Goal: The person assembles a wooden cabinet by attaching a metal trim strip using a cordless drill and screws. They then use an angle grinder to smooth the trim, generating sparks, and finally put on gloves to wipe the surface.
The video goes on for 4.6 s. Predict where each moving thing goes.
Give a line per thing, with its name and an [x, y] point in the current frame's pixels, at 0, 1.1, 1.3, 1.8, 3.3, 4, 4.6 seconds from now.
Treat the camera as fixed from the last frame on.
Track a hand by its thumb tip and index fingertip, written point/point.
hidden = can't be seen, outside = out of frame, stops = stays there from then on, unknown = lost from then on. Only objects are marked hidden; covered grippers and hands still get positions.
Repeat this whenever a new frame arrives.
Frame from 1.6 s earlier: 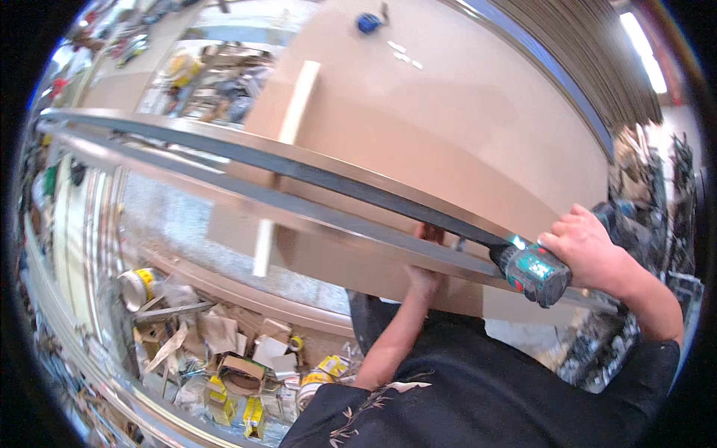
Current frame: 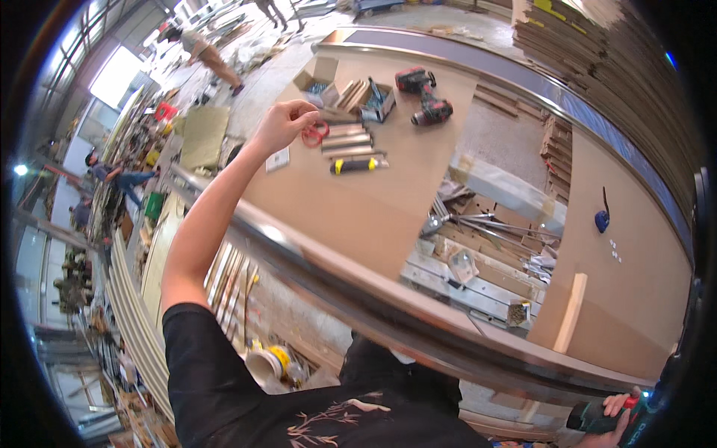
teal cordless drill with long bit: [627, 420] outside outside outside outside outside outside
small metal screw: hidden hidden hidden hidden [325, 375] [308, 369] hidden
left hand: [312, 118]/[312, 116] [308, 81]/[308, 83] [316, 91]/[317, 94] [311, 185]/[310, 188] [323, 366]/[330, 375] [302, 351]/[305, 366] [266, 347]/[272, 360]
right hand: [626, 405]/[632, 382] outside outside outside outside/[441, 447] outside/[414, 440] [393, 446]/[391, 432]

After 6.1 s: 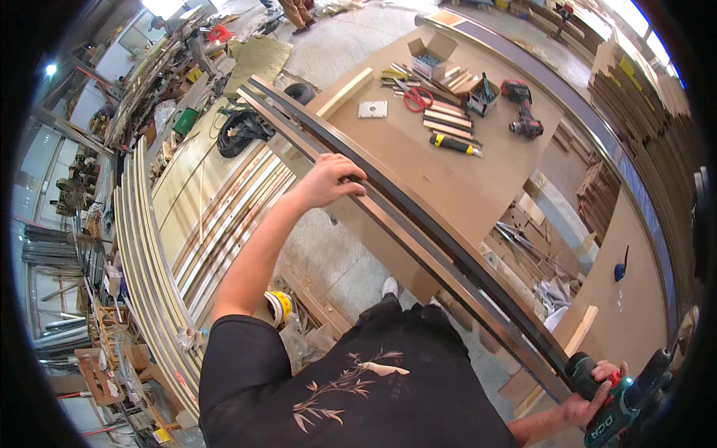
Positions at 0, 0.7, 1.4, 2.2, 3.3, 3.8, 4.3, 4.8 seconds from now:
teal cordless drill with long bit: [611, 412] [611, 390] [580, 393] [516, 352] [504, 329] [506, 335] [510, 338] [508, 327]
left hand: [361, 193]/[361, 181] [298, 180]/[301, 185] [367, 237]/[390, 231] [430, 242]/[448, 230] stops
right hand: [609, 381]/[622, 359] [599, 365]/[612, 344] [543, 389]/[564, 374] [500, 370]/[522, 343] [493, 344]/[511, 319] [500, 346]/[516, 335] [499, 351]/[517, 334] [496, 340]/[513, 326]

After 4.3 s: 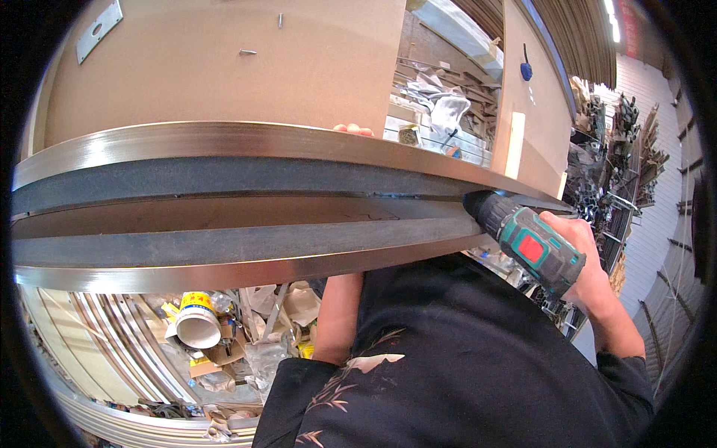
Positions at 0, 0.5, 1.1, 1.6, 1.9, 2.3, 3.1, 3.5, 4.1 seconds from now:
teal cordless drill with long bit: [532, 244] [526, 235] [517, 222] [528, 251] [587, 263] [570, 270] [544, 234] [538, 237] [558, 319]
small metal screw: [248, 52] [248, 52] [248, 52] [248, 52] [248, 52] [220, 75] [482, 232] [448, 260] [431, 278]
left hand: [313, 157]/[336, 130] [316, 160]/[337, 133] [320, 159]/[341, 130] [283, 326]/[296, 302] outside [211, 80]/[208, 76] [436, 243]/[454, 216] [416, 263]/[436, 252] [428, 289]/[439, 278]
right hand: [529, 265]/[539, 239] [523, 258]/[532, 232] [529, 245]/[528, 207] [549, 262]/[548, 226] [573, 266]/[570, 246] [547, 268]/[543, 250] [517, 254]/[516, 233] [511, 259]/[510, 234] [544, 305]/[547, 291]

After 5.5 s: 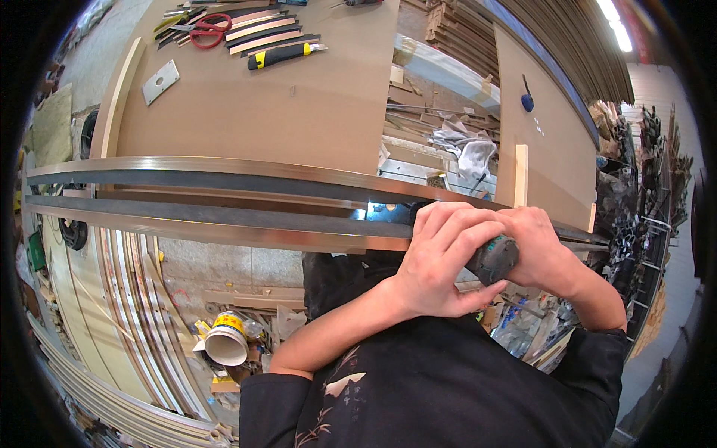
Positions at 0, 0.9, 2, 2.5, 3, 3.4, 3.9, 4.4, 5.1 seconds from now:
teal cordless drill with long bit: [487, 252] [472, 234] [494, 266] [584, 267] [565, 238] [535, 214] [525, 210] [581, 271] [525, 249]
small metal screw: [294, 91] [294, 91] [294, 91] [339, 89] [416, 95] [387, 138] [398, 166] hidden hidden
left hand: [500, 282]/[501, 223] [483, 253]/[490, 234] [289, 74]/[284, 69] [308, 89]/[307, 84] [404, 88]/[406, 107] [378, 142]/[405, 138] [396, 181]/[424, 164] [537, 349]/[551, 323] [540, 279]/[558, 245]
right hand: [484, 266]/[474, 224] [486, 257]/[480, 223] [522, 286]/[518, 254] [558, 285]/[562, 262] [535, 249]/[536, 242] [500, 226]/[497, 217] [502, 220]/[497, 204] [560, 289]/[562, 269] [517, 265]/[514, 235]

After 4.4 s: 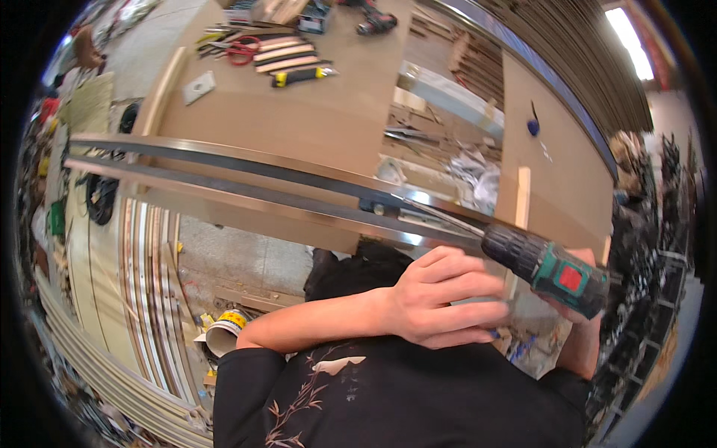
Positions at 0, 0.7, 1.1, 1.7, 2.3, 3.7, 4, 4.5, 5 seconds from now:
teal cordless drill with long bit: [560, 274] [488, 241] [484, 242] [475, 235] [463, 229] [382, 97] [340, 95] [341, 88] [316, 84]
left hand: [489, 332]/[502, 301] [499, 266]/[510, 225] [490, 261]/[504, 224] [477, 248]/[488, 218] [464, 235]/[472, 203] [308, 240]/[305, 219] [231, 228]/[218, 216] [139, 148]/[132, 154] [101, 168]/[106, 171]
right hand: [536, 293]/[539, 273] [483, 261]/[483, 232] [480, 262]/[483, 238] [474, 260]/[471, 230] [471, 251]/[463, 223] [417, 120]/[416, 87] [362, 108]/[362, 88] [357, 104]/[359, 80] [307, 90]/[311, 75]

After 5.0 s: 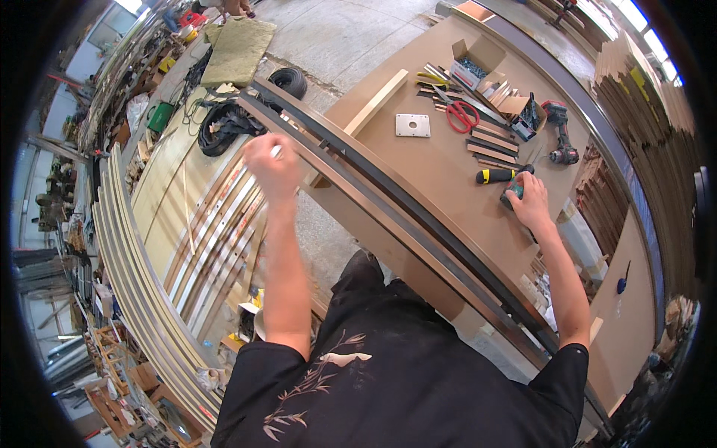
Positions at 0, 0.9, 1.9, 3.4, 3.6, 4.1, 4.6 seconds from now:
long cabinet panel with metal trim: [459, 252] [459, 252] [472, 341] [432, 280] [421, 270] [426, 249] [456, 310]
pale wooden batten: [595, 329] [595, 329] [570, 338] [605, 299] stops
pale wooden batten: [361, 118] [361, 118] [361, 118] [360, 122] [358, 127] [408, 140] [438, 154]
left hand: [282, 142]/[286, 149] [308, 208]/[311, 175] [388, 250]/[384, 250] [439, 310]/[435, 299] [440, 314]/[438, 303] [438, 288]/[436, 282] [411, 272]/[416, 273]
right hand: [509, 194]/[517, 182] [398, 187]/[417, 176] [561, 349]/[564, 355] [359, 126]/[354, 118] [351, 131]/[349, 124] [427, 145]/[427, 129] [575, 332]/[581, 330]

